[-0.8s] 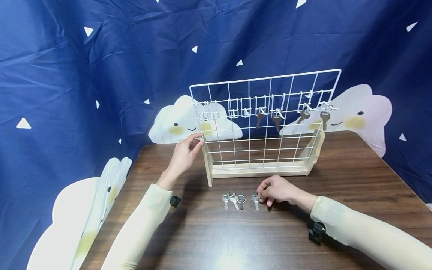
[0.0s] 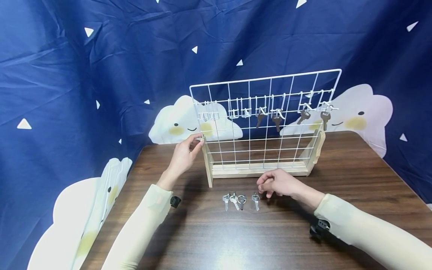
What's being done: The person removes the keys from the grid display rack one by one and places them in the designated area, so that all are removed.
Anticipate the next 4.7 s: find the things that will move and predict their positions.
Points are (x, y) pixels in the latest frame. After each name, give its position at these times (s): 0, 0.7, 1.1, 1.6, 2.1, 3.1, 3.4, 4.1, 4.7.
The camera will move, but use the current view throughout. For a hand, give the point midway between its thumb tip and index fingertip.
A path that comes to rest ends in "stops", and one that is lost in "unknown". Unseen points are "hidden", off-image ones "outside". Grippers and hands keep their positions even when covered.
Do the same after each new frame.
right hand: (263, 186) (266, 172) (266, 166) (266, 161) (265, 158) (268, 140) (269, 134) (269, 124) (265, 124)

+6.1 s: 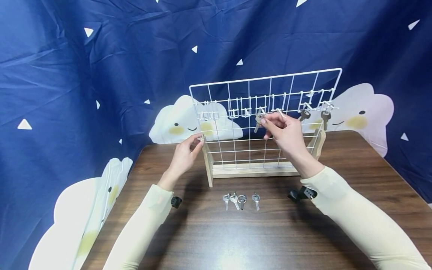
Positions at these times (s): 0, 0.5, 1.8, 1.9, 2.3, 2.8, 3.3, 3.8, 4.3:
silver key with ring: (258, 122) (260, 125) (266, 132) (265, 134) (265, 142) (266, 150) (265, 158) (266, 166) (267, 173)
right hand: (265, 119) (268, 122) (275, 129) (274, 131) (273, 139) (274, 147) (273, 155) (273, 162) (274, 170)

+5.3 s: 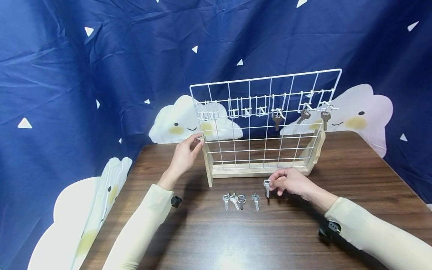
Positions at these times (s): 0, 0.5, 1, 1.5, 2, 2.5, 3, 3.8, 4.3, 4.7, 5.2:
silver key with ring: (267, 187) (268, 194) (268, 198) stops
right hand: (275, 184) (275, 192) (275, 195) (274, 196) (275, 195) (275, 191) (277, 182) (279, 171) (281, 163) (281, 158) (283, 152)

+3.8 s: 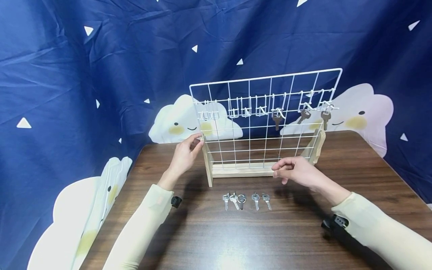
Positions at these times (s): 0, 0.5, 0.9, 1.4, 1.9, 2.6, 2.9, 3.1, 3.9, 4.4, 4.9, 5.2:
right hand: (279, 171) (281, 163) (281, 158) (283, 152) (284, 142) (286, 130) (286, 125) (286, 124) (282, 122) (281, 121) (284, 122) (286, 123)

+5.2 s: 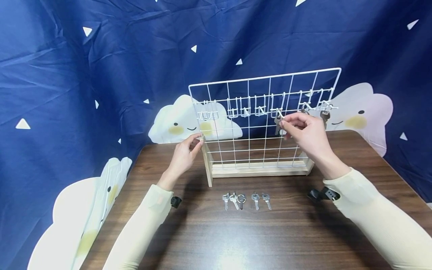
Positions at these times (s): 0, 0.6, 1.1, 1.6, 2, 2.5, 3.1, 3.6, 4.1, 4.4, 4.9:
large-headed silver key with ring: (278, 124) (282, 127) (286, 130) (288, 135) (287, 142) (284, 152) (279, 164) (279, 174) (277, 180) (277, 185) (276, 192)
right hand: (285, 123) (290, 126) (294, 130) (296, 134) (295, 141) (290, 150) (286, 161) (286, 170) (284, 177) (284, 183) (283, 190)

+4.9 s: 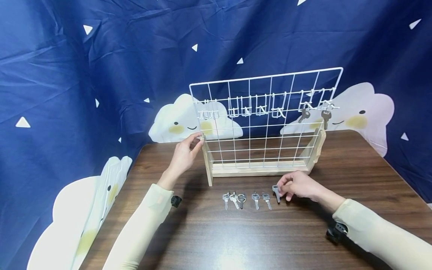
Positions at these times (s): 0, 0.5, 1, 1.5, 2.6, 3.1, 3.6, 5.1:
right hand: (284, 190) (284, 192) (286, 194) (287, 195) (291, 181) (293, 172) (297, 161) (312, 130)

